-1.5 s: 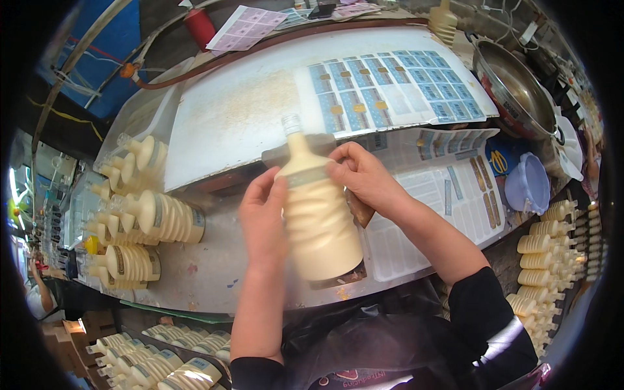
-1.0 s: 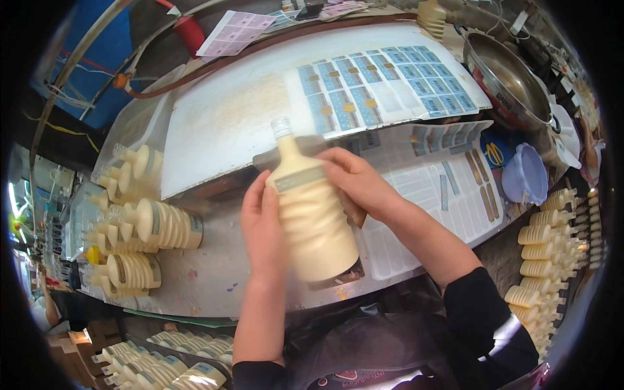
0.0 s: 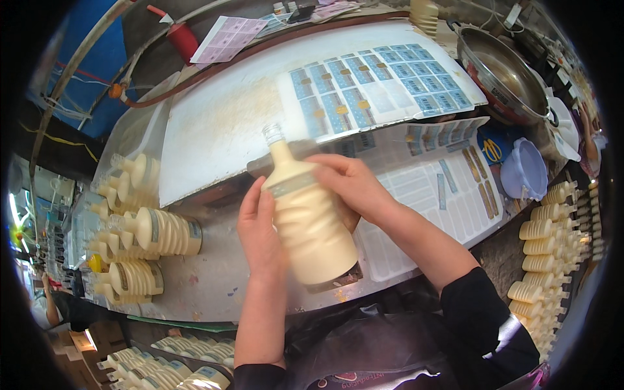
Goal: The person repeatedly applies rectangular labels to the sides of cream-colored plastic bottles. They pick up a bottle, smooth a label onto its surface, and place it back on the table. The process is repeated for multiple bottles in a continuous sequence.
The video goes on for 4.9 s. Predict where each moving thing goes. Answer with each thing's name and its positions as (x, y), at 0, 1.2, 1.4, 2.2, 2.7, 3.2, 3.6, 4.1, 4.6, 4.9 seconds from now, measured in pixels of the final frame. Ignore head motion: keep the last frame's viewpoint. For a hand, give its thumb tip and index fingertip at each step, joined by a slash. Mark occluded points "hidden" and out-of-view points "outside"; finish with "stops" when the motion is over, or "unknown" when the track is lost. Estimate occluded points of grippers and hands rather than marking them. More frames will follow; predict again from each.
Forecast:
brown scraper card: (348, 216) (363, 215) (365, 213) (352, 210) (284, 176) (303, 184) (283, 170) (258, 154) (270, 144) (316, 138)
blue-gray strip label: (293, 184) (301, 182) (306, 180) (301, 182) (295, 183) (290, 184) (304, 177) (294, 181) (284, 185) (297, 181)
left hand: (264, 192)/(262, 178) (308, 211)/(271, 189) (309, 210)/(273, 187) (270, 186)/(271, 180) (265, 184)/(269, 176) (262, 187)/(271, 179) (246, 194)/(270, 178) (269, 185)/(273, 180) (289, 212)/(259, 194) (335, 272)/(303, 246)
right hand: (315, 170)/(306, 163) (326, 183)/(309, 170) (332, 180)/(317, 168) (318, 168)/(316, 166) (298, 178)/(299, 154) (316, 195)/(309, 184) (282, 224)/(270, 220) (272, 162)/(266, 134) (284, 151)/(281, 123) (324, 144)/(325, 122)

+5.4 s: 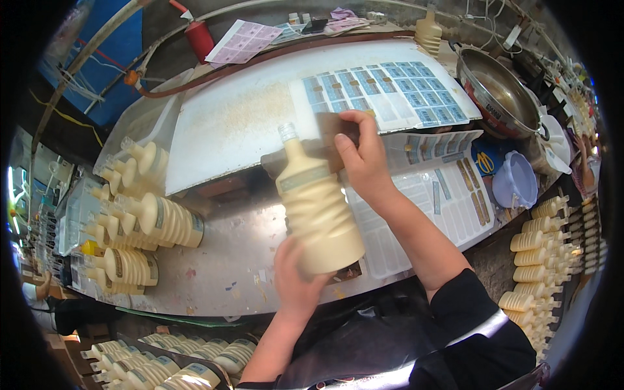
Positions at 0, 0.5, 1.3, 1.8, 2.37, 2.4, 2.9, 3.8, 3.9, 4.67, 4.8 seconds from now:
brown scraper card: (333, 131) (296, 136) (323, 135) (390, 138) (404, 207) (395, 221) (386, 244) (368, 283) stops
blue barcode label: hidden hidden hidden hidden (366, 181) (366, 181) (327, 248) stops
left hand: (333, 268)/(300, 243) (343, 265)/(321, 243) (283, 176)/(281, 175) (280, 216)/(273, 207) (314, 264)/(294, 246) (314, 265)/(294, 247) (316, 244)/(291, 229) (319, 254)/(292, 231) (319, 254)/(292, 231) (320, 255)/(293, 231) (316, 252)/(293, 230)
right hand: (339, 139)/(339, 116) (306, 142)/(304, 120) (332, 142)/(333, 123) (398, 127)/(394, 118) (398, 176)/(392, 166) (383, 195)/(377, 184) (360, 256)/(349, 251) (341, 250)/(351, 216) stops

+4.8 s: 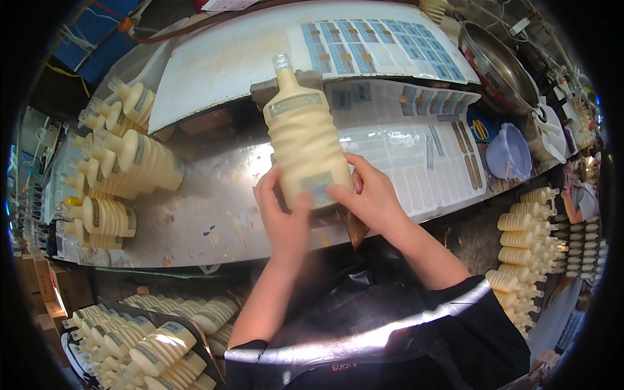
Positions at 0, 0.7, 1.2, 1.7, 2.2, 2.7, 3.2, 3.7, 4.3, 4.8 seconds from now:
cream ribbed bottle: (305, 141) (306, 142) (306, 142) (308, 141) (306, 142) (306, 141) (309, 140) (309, 141) (315, 142) (166, 210)
brown scraper card: (357, 229) (357, 229) (367, 178) (356, 170) (346, 162) (318, 182) (336, 182) (353, 181) (346, 170) (422, 145)
blue-gray strip label: (294, 103) (295, 103) (295, 103) (297, 102) (295, 104) (296, 102) (298, 102) (301, 103) (308, 107) (162, 202)
blue barcode label: (317, 188) (317, 188) (319, 187) (319, 187) (322, 189) (322, 187) (322, 185) (323, 189) (331, 188) (220, 224)
left hand: (302, 191)/(278, 168) (306, 194)/(278, 167) (313, 198)/(276, 166) (287, 192)/(277, 167) (302, 177)/(276, 161) (289, 173)/(280, 159) (267, 174)/(281, 162) (269, 105)/(268, 93) (283, 60)/(270, 60) (103, 189)/(104, 197)
right hand: (331, 187)/(341, 156) (331, 188)/(340, 155) (365, 155)/(353, 146) (326, 232)/(317, 227) (355, 167)/(357, 141) (337, 209)/(324, 197) (307, 234)/(298, 224) (357, 181)/(361, 160) (358, 175)/(352, 156) (430, 135)/(424, 120)

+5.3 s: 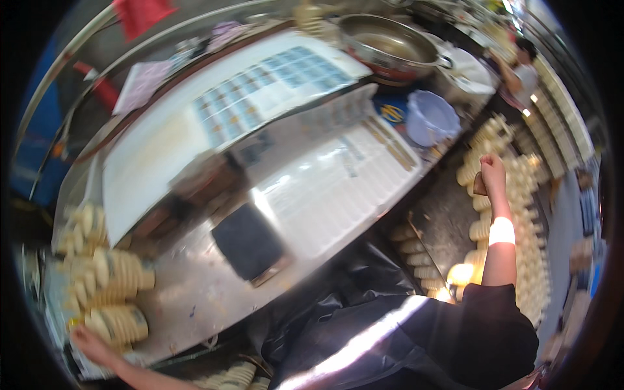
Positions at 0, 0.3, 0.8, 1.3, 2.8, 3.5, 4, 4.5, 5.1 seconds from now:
cream ribbed bottle: hidden (487, 234) (484, 233) (481, 228) (232, 216) stops
brown scraper card: (480, 183) hidden hidden hidden (317, 244) hidden hidden (409, 204) (399, 222)
blue strip label: (348, 165) (348, 165) (348, 165) (348, 165) (348, 165) (357, 187) (360, 200) stops
left hand: (77, 323)/(75, 326) (70, 311)/(69, 319) (56, 270)/(50, 271) (112, 219)/(107, 213) (240, 231)/(194, 215) (229, 235)/(192, 223) (228, 237)/(191, 223) (230, 237)/(197, 221) (286, 231)/(273, 211)
right hand: (485, 163)/(482, 159) (497, 232)/(508, 230) (501, 213)/(509, 217) (492, 216)/(496, 217) (290, 215)/(285, 191) (370, 223)/(359, 200) (371, 234)/(361, 218) (410, 180)/(404, 169) (413, 192)/(404, 176)

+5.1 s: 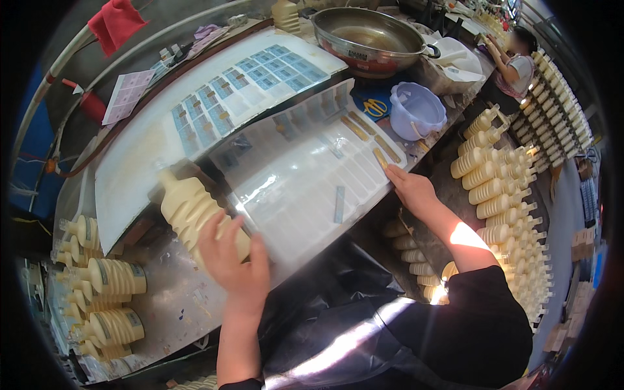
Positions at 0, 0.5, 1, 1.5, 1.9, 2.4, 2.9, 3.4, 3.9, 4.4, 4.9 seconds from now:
brown scraper card: (382, 221) (365, 244) (288, 251) (236, 215) (234, 219) (232, 221) (233, 219) stops
gold strip label: (381, 160) (324, 202) (214, 227) (181, 199) (182, 199) (181, 202) (181, 202) (180, 203) (183, 197) stops
left hand: (255, 237)/(240, 219) (321, 217)/(312, 198) (204, 229)/(206, 224) (174, 214)/(176, 220) (174, 214)/(174, 219) (172, 215)/(173, 221) (170, 217)/(172, 221) (161, 218)/(159, 212) (180, 204)/(169, 202) stops
right hand: (399, 187)/(389, 171) (338, 210)/(324, 202) (239, 228)/(235, 225) (198, 184)/(207, 187) (197, 185)/(208, 188) (196, 187)/(207, 187) (192, 190)/(198, 184) (190, 184)/(194, 179) (195, 192)/(197, 185) (195, 184)/(194, 185) (193, 187)/(194, 186)

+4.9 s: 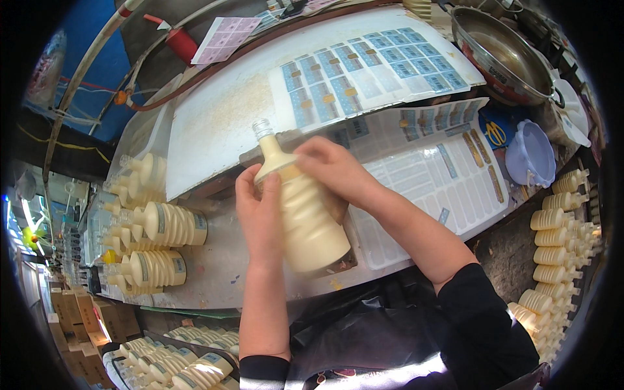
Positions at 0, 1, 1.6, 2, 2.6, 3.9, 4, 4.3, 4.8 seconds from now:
brown scraper card: (336, 206) (335, 206) (341, 188) (330, 157) (339, 200) (348, 185) (348, 173) (319, 163) (259, 145)
gold strip label: (286, 173) (288, 172) (289, 171) (286, 173) (292, 172) (297, 169) (297, 168) (302, 167) (281, 177)
left hand: (272, 174)/(263, 166) (273, 173)/(263, 166) (272, 173)/(264, 166) (259, 180)/(261, 168) (263, 174)/(275, 164) (268, 175)/(278, 162) (265, 175)/(276, 161) (264, 180)/(274, 165) (240, 182)/(273, 168)
right hand: (297, 161)/(296, 158) (298, 160)/(298, 158) (317, 143)/(311, 145) (336, 151)/(335, 137) (305, 160)/(310, 152) (322, 148)/(322, 145) (330, 142)/(328, 139) (282, 215)/(268, 208) (259, 161)/(254, 137)

